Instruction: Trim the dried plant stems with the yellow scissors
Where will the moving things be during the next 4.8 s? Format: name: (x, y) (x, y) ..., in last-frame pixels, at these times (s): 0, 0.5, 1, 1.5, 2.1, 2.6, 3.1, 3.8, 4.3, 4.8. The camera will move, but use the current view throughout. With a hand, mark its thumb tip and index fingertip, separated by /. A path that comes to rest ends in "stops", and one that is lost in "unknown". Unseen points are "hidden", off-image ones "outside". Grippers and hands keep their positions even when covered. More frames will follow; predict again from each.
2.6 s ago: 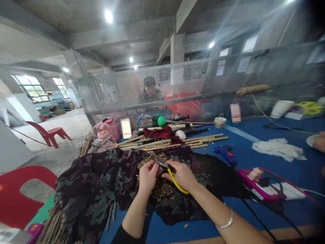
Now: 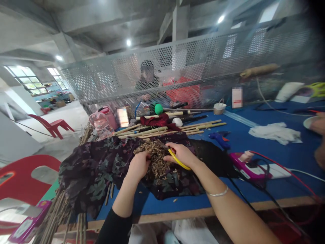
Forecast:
yellow-handled scissors: (173, 155) (173, 153) (172, 152) (169, 154) (163, 158) (164, 157) (164, 157) (164, 158) (164, 158) (167, 155)
small dried plant stem: hidden hidden hidden (150, 152) (149, 152) (149, 152) (149, 151) (148, 152) (148, 152) (136, 149)
left hand: (148, 162)/(151, 160) (162, 168)/(165, 163) (163, 167)/(164, 168) (152, 148)/(152, 151) (153, 149)/(153, 149) (153, 150)/(153, 153) (152, 149)/(152, 150) (153, 151)/(153, 150) (152, 152)/(153, 153) (136, 151)/(136, 150)
right hand: (165, 157)/(165, 147) (165, 155)/(167, 146) (164, 156)/(166, 147) (162, 157)/(163, 146) (156, 161)/(158, 148) (159, 159)/(159, 148) (158, 161)/(160, 147) (164, 155)/(160, 148) (168, 156)/(160, 149) (168, 154)/(162, 147)

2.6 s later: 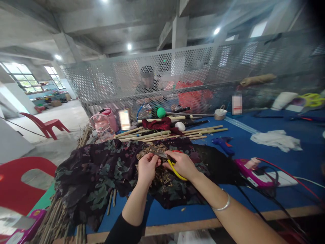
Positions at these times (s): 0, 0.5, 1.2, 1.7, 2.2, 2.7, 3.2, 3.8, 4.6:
small dried plant stem: (155, 157) (154, 155) (154, 157) (153, 157) (139, 153) hidden hidden hidden hidden
left hand: (159, 155)/(159, 158) (158, 154)/(158, 154) (160, 156)/(159, 154) (158, 157)/(158, 157) (140, 155)/(139, 154) (157, 171)/(153, 169) (153, 152)/(154, 152) (156, 155)/(154, 154) (159, 156)/(158, 157)
right hand: (164, 165)/(164, 153) (164, 167)/(165, 152) (170, 160)/(166, 153) (174, 161)/(165, 154) (174, 159)/(168, 152) (174, 160)/(169, 152) (173, 161)/(166, 153) (168, 165)/(164, 154) (170, 163)/(163, 156)

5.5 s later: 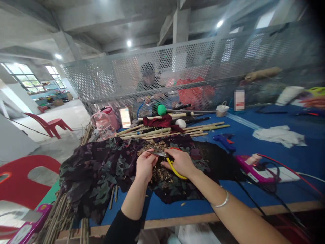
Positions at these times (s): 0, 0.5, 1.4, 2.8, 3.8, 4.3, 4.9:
small dried plant stem: hidden hidden hidden hidden (150, 146) (153, 152) (155, 154)
left hand: (158, 153)/(153, 150) (157, 152)/(154, 153) (156, 152)/(154, 154) (160, 181)/(163, 180) (151, 147)/(149, 145) (157, 150)/(156, 150) (159, 153)/(161, 153)
right hand: (163, 163)/(164, 152) (170, 160)/(164, 154) (170, 160)/(165, 154) (171, 156)/(169, 150) (168, 156)/(168, 151) (163, 163)/(164, 151) (161, 164)/(163, 151)

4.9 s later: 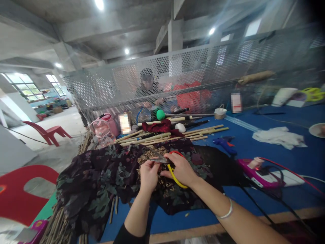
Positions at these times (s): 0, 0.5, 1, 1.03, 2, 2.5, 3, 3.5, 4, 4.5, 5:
yellow-handled scissors: (170, 167) (170, 167) (170, 168) (170, 168) (169, 168) (170, 169) (169, 168) (172, 167) (175, 165) stops
left hand: (160, 160)/(161, 160) (159, 159)/(161, 161) (157, 162)/(160, 160) (157, 162)/(160, 160) (156, 161)/(159, 165) (156, 163)/(160, 161) (156, 163)/(159, 166) (139, 158)/(138, 158) (143, 171)/(141, 167) (152, 160)/(153, 155) (140, 159)/(138, 154)
right hand: (162, 172)/(164, 158) (162, 172)/(164, 160) (163, 175)/(163, 159) (162, 175)/(164, 159) (162, 173)/(164, 163) (162, 178)/(163, 160) (163, 174)/(164, 160) (165, 174)/(165, 158) (167, 167)/(168, 158) stops

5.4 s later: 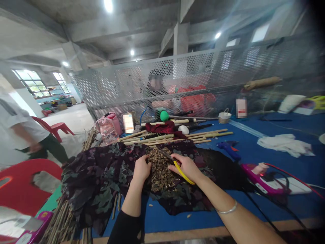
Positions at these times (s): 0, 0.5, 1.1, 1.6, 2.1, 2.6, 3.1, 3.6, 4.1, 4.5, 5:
yellow-handled scissors: (176, 164) (175, 164) (179, 162) (182, 160) (180, 160) (177, 160) (178, 159) (174, 166) stops
pile of dried plant clippings: (162, 171) (162, 170) (168, 168) (171, 171) (170, 170) (165, 172) stops
left hand: (150, 163)/(149, 157) (153, 168)/(152, 159) (161, 159)/(155, 144) (161, 159)/(163, 151) (162, 163)/(166, 150) (163, 162)/(163, 152) (160, 155)/(157, 153) (164, 158)/(158, 152) (164, 158)/(157, 153) (165, 158)/(157, 155) (164, 157)/(158, 156)
right hand: (170, 166)/(171, 160) (169, 167)/(170, 160) (171, 162)/(172, 155) (174, 159)/(175, 153) (173, 160)/(174, 154) (171, 162)/(172, 154) (174, 161)/(174, 153) (166, 172)/(168, 156) stops

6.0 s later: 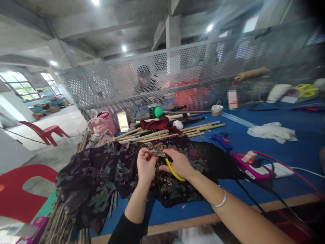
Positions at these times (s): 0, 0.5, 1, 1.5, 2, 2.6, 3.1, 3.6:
left hand: (157, 154)/(149, 152) (156, 154)/(149, 155) (155, 155)/(148, 154) (154, 156)/(146, 156) (154, 157)/(146, 156) (151, 151)/(147, 150) (153, 151)/(150, 151) (158, 154)/(156, 154)
right hand: (161, 166)/(162, 153) (161, 164)/(163, 155) (159, 168)/(161, 153) (160, 165)/(163, 157) (161, 165)/(164, 159) (163, 158)/(165, 150) (160, 164)/(162, 152) (159, 164)/(161, 152)

